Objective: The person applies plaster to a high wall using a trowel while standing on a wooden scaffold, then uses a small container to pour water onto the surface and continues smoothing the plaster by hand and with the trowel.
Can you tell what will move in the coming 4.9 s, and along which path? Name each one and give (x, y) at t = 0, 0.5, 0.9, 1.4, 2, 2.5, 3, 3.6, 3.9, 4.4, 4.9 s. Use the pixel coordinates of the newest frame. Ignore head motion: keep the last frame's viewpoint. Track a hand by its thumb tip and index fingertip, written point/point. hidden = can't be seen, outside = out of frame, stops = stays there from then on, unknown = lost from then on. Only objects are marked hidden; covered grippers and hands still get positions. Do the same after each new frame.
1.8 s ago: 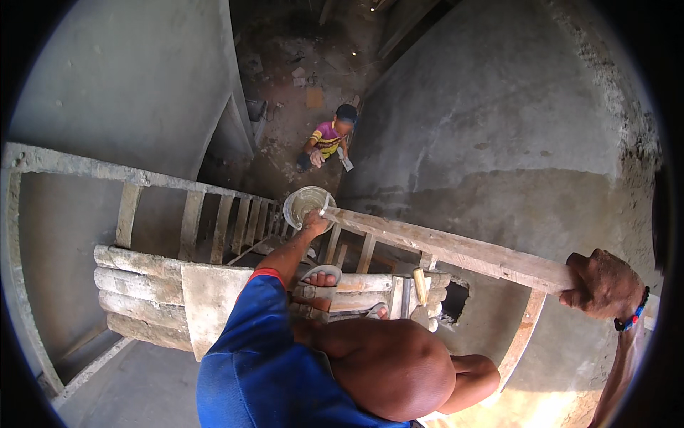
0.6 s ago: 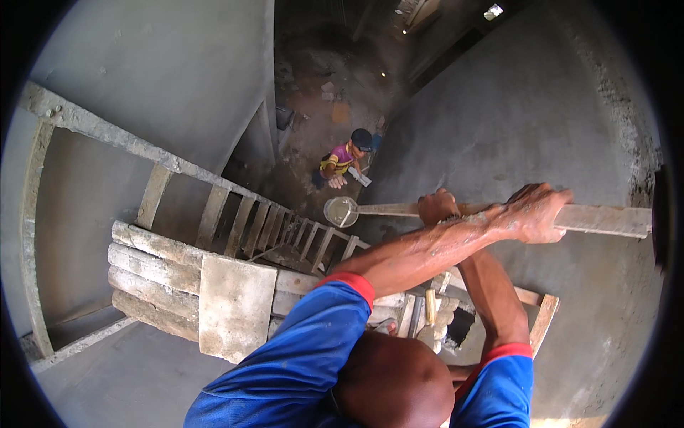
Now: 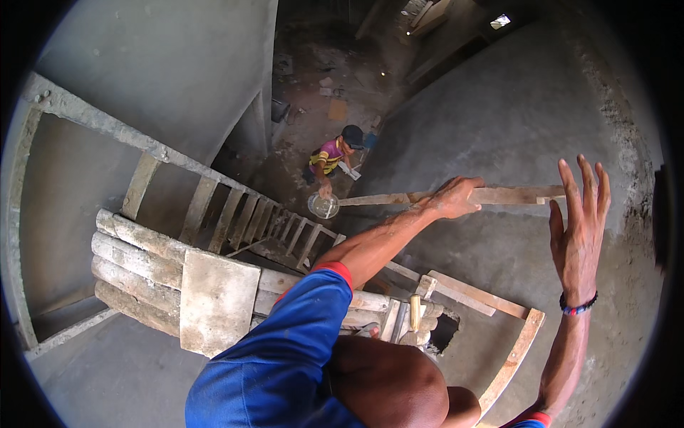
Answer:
long wooden pole: (444, 197) (435, 214) (409, 227) (469, 272) (444, 281) (425, 237) (412, 228) (410, 222) (411, 228) (422, 241) (416, 240)
small white bucket: (324, 204) (323, 205) (361, 162) stops
left hand: (482, 210)/(483, 194) (455, 224)/(456, 207) (420, 243)/(423, 226) (417, 265)/(424, 234) (397, 257)/(403, 243) (389, 264)/(385, 259) (265, 257)/(257, 244) (270, 250)/(258, 239) (270, 248)/(259, 238) (266, 247)/(256, 238) (265, 246)/(255, 238)
right hand: (568, 209)/(565, 166) (506, 228)/(513, 213) (453, 242)/(463, 239) (591, 319)/(598, 313) (556, 382)/(573, 330) (453, 255)/(460, 244) (439, 241)/(442, 238) (436, 241)/(437, 232) (440, 251)/(443, 240) (459, 259)/(465, 244) (442, 262)/(448, 250)

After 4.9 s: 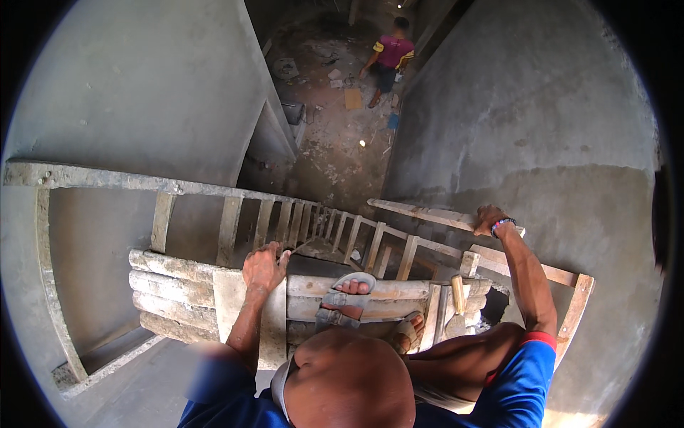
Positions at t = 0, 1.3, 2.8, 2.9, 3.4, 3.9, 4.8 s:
long wooden pole: (445, 216) (438, 223) (430, 224) (428, 224) (424, 224) (434, 229) (423, 221)
left hand: (287, 254)/(277, 248) (287, 253)/(276, 248) (289, 253)/(278, 248) (290, 253)/(279, 247) (174, 205)/(154, 207) (201, 202)/(188, 211) (124, 123)/(104, 99)
right hand: (476, 235)/(481, 220) (472, 238)/(475, 222) (471, 236)/(473, 219) (472, 236)/(474, 220) (474, 238)/(476, 224) (471, 239)/(474, 225) (462, 230)/(467, 217)

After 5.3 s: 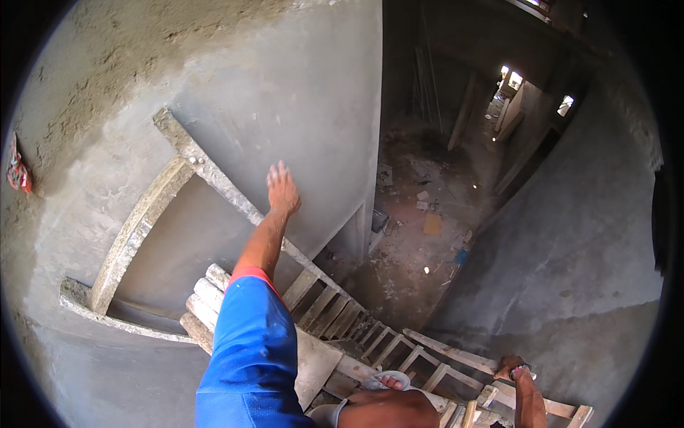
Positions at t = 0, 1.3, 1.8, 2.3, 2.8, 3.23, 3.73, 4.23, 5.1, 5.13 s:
long wooden pole: (468, 358) (463, 345) (470, 347) (486, 368) (502, 384) (509, 387) (492, 372) (471, 353) (464, 347) (465, 347)
left hand: (292, 188)/(286, 167) (225, 139)/(214, 116) (198, 167)/(182, 160) (193, 184)/(175, 158) (193, 184)/(180, 154) (192, 184)/(180, 153) (191, 184)/(173, 156) (191, 184)/(171, 159) stops
right hand: (493, 380)/(501, 369) (484, 363)/(489, 352) (486, 357)/(491, 348) (508, 367)/(508, 361) (533, 376)/(521, 383) (534, 371)/(519, 377) (511, 367)/(507, 364) (485, 357)/(488, 351) (480, 357)/(484, 345) (480, 357)/(485, 345)

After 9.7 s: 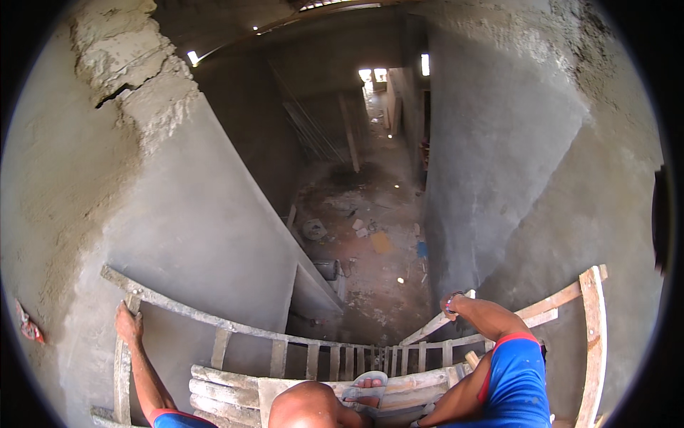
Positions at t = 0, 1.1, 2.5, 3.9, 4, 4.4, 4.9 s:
left hand: (138, 316)/(122, 301) (130, 316)/(116, 304) (130, 315)/(117, 304) (319, 358)/(324, 344) (332, 357)/(334, 347) (341, 362)/(341, 362) (348, 365)/(348, 356)
right hand: (454, 318)/(452, 313) (456, 322)/(453, 314) (460, 311)/(460, 302) (474, 319)/(470, 314) (476, 321)/(474, 317) stops

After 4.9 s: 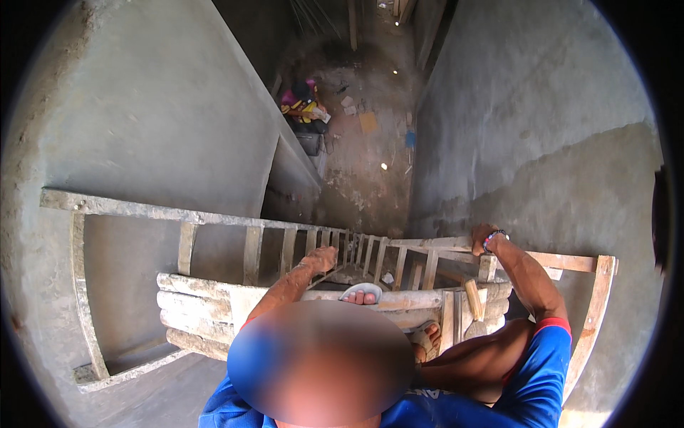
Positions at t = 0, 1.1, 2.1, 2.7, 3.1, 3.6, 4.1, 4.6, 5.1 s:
long wooden pole: (448, 243) (448, 244) (446, 238) (452, 234) (448, 228) (445, 213) (445, 200) (444, 204) (445, 214)
left hand: (334, 262)/(335, 250) (328, 214)/(327, 203) (323, 248)/(324, 238) (240, 215)/(242, 201) (195, 248)/(183, 237) (223, 260)/(211, 252) (291, 263)/(285, 249) (322, 267)/(319, 251) (322, 271)/(320, 257)
right hand: (481, 251)/(478, 242) (481, 252)/(481, 243) (481, 246)/(480, 239) (485, 241)/(482, 230) (476, 232)/(477, 227) (476, 224)/(478, 221) (477, 213)/(478, 211) (478, 214)/(479, 213) (478, 219)/(479, 217)

